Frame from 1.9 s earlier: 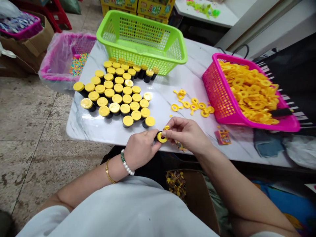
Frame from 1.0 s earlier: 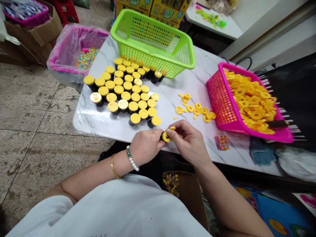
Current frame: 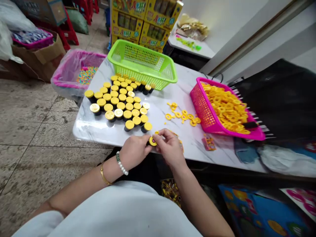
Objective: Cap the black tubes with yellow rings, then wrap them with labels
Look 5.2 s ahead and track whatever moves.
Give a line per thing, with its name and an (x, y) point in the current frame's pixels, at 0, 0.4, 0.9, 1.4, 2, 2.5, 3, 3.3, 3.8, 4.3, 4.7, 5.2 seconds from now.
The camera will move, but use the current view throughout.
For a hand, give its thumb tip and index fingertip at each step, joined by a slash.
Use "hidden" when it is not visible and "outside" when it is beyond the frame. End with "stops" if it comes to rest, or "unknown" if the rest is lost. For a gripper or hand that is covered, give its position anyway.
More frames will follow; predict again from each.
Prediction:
black tube with yellow cap: (153, 141) (153, 140) (154, 141) (153, 140) (152, 141) (152, 136) (150, 128) stops
colorful label sleeve: hidden hidden hidden hidden hidden hidden hidden (176, 132) (170, 130) (163, 128) (143, 148) (135, 152)
left hand: (151, 143)/(151, 141) (151, 145)/(152, 142) (154, 135)/(154, 140) (153, 145)/(153, 141) (151, 145)/(150, 137) (111, 129)/(87, 102) (113, 126)/(89, 102) (102, 124)/(95, 108) (116, 138)/(118, 134) (145, 146)/(144, 148) (143, 152)/(140, 155) (127, 149)/(125, 150)
right hand: (153, 132)/(157, 136) (153, 133)/(157, 137) (155, 131)/(156, 137) (155, 131)/(153, 135) (149, 142)/(150, 136) (143, 136)/(163, 115) (142, 127)/(167, 108) (188, 142)/(187, 137) (177, 135)/(174, 134) (165, 133)/(165, 134) (146, 160)/(142, 158) (135, 153)/(138, 161)

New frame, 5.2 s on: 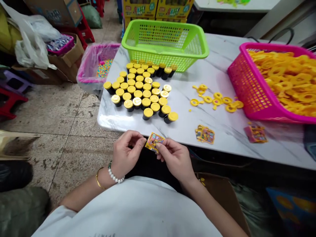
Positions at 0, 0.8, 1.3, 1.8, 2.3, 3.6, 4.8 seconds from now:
black tube with yellow cap: (171, 118) (171, 118) (171, 118) (171, 118) (171, 118) (160, 135) (169, 142)
colorful label sleeve: (155, 142) (143, 155) (142, 155) (142, 147) (143, 144) (148, 133) (158, 139)
left hand: (146, 139)/(144, 140) (144, 155)/(145, 152) (141, 148)/(144, 146) (137, 145)/(135, 148) (142, 143)/(141, 143) (148, 129)/(145, 131) (153, 137)/(150, 135)
right hand: (155, 143)/(157, 151) (149, 152)/(148, 148) (146, 153)/(148, 157) (145, 144)/(148, 152) (160, 126)/(166, 125) (159, 138)/(164, 132) (166, 148)/(176, 139)

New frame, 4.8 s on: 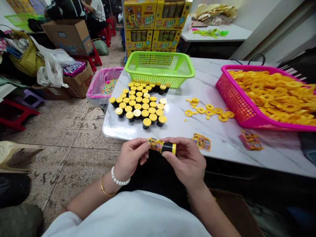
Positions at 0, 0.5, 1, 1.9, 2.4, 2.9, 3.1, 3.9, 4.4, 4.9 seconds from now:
black tube with yellow cap: (167, 147) (155, 150) (153, 145) (152, 149) (152, 150) (156, 155) (153, 156) (155, 150) (152, 159) (153, 162)
colorful label sleeve: (156, 145) (152, 148) (151, 144) (151, 149) (151, 150) (155, 154) (153, 155) (153, 149) (151, 158) (152, 162)
left hand: (151, 142)/(150, 142) (161, 153)/(157, 150) (162, 151)/(156, 147) (150, 149)/(149, 145) (151, 144)/(150, 147) (154, 143)/(158, 153) (153, 141)/(154, 155) (158, 151)/(155, 151) (155, 166)/(157, 158) (158, 171)/(156, 157)
right hand: (163, 152)/(172, 144) (163, 154)/(159, 145) (159, 152)/(158, 141) (158, 156)/(159, 147) (157, 151)/(155, 146) (159, 158)/(157, 151) (157, 161)/(154, 152) (156, 157)/(159, 150) (157, 158)/(156, 158) (157, 164)/(159, 157)

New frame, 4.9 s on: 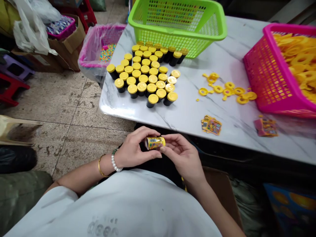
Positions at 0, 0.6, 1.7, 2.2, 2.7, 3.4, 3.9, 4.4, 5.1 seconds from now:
black tube with yellow cap: (156, 143) (158, 144) (153, 144) (152, 142) (152, 143) (149, 145) (151, 144) (153, 145) (156, 147)
colorful label sleeve: (155, 143) (156, 144) (152, 143) (151, 142) (151, 143) (148, 144) (150, 144) (152, 143) (155, 146)
left hand: (161, 152)/(159, 138) (159, 152)/(165, 143) (152, 147)/(152, 141) (151, 144)/(150, 139) (151, 141)/(150, 141) (153, 148)/(153, 141) (151, 147)/(154, 143) (155, 148)/(154, 144) (157, 137)/(154, 144)
right hand: (161, 146)/(162, 139) (159, 151)/(161, 144) (158, 143)/(156, 143) (155, 142)/(151, 138) (153, 146)/(151, 140) (152, 147)/(153, 143) (153, 148)/(155, 144) (155, 147)/(156, 145) (160, 153)/(161, 145)

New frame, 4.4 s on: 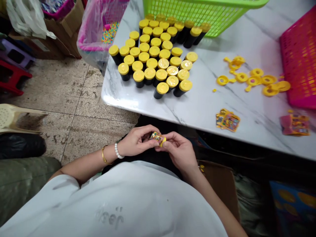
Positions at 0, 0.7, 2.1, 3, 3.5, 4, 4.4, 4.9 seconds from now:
black tube with yellow cap: (159, 139) (163, 142) (165, 142) (166, 143) (195, 94) outside (206, 51) outside
colorful label sleeve: (157, 138) (162, 141) (164, 140) (165, 141) (196, 91) outside (204, 47) outside
left hand: (160, 143)/(160, 138) (165, 132)/(160, 139) (166, 131)/(158, 144) (167, 115)/(157, 124) (172, 121)/(165, 132) (158, 116)/(159, 123) unknown
right hand: (161, 142)/(161, 139) (167, 148)/(168, 140) (163, 150)/(161, 150) (169, 163)/(170, 165) (213, 89)/(216, 92) unknown

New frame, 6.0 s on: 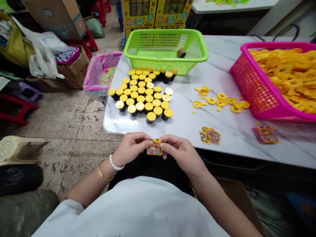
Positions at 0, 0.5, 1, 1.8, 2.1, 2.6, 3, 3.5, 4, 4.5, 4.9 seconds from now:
black tube with yellow cap: (167, 115) (167, 115) (167, 115) (166, 132) (167, 133) (171, 133) (167, 135) (164, 137) (159, 142) (160, 140) (155, 141)
colorful label sleeve: (155, 147) (150, 142) (145, 141) (151, 134) (151, 133) (149, 135) (152, 134) (156, 136) (155, 141) (157, 139) (152, 140)
left hand: (156, 143)/(152, 146) (142, 142)/(144, 144) (144, 139)/(141, 144) (150, 133)/(144, 136) (148, 130)/(145, 134) (147, 130)/(144, 134) (149, 130)/(146, 133) (144, 134)/(141, 124) (156, 144)/(155, 137) (161, 146)/(161, 127) (157, 137)/(156, 138)
right hand: (158, 143)/(157, 143) (154, 137)/(154, 145) (163, 121)/(170, 121) (166, 132)/(168, 127) (163, 137)/(170, 128) (168, 133)/(171, 128) (164, 135)/(169, 132) (159, 139)/(166, 130) (165, 147)/(163, 137) (163, 142)/(165, 135) (157, 148)/(155, 137)

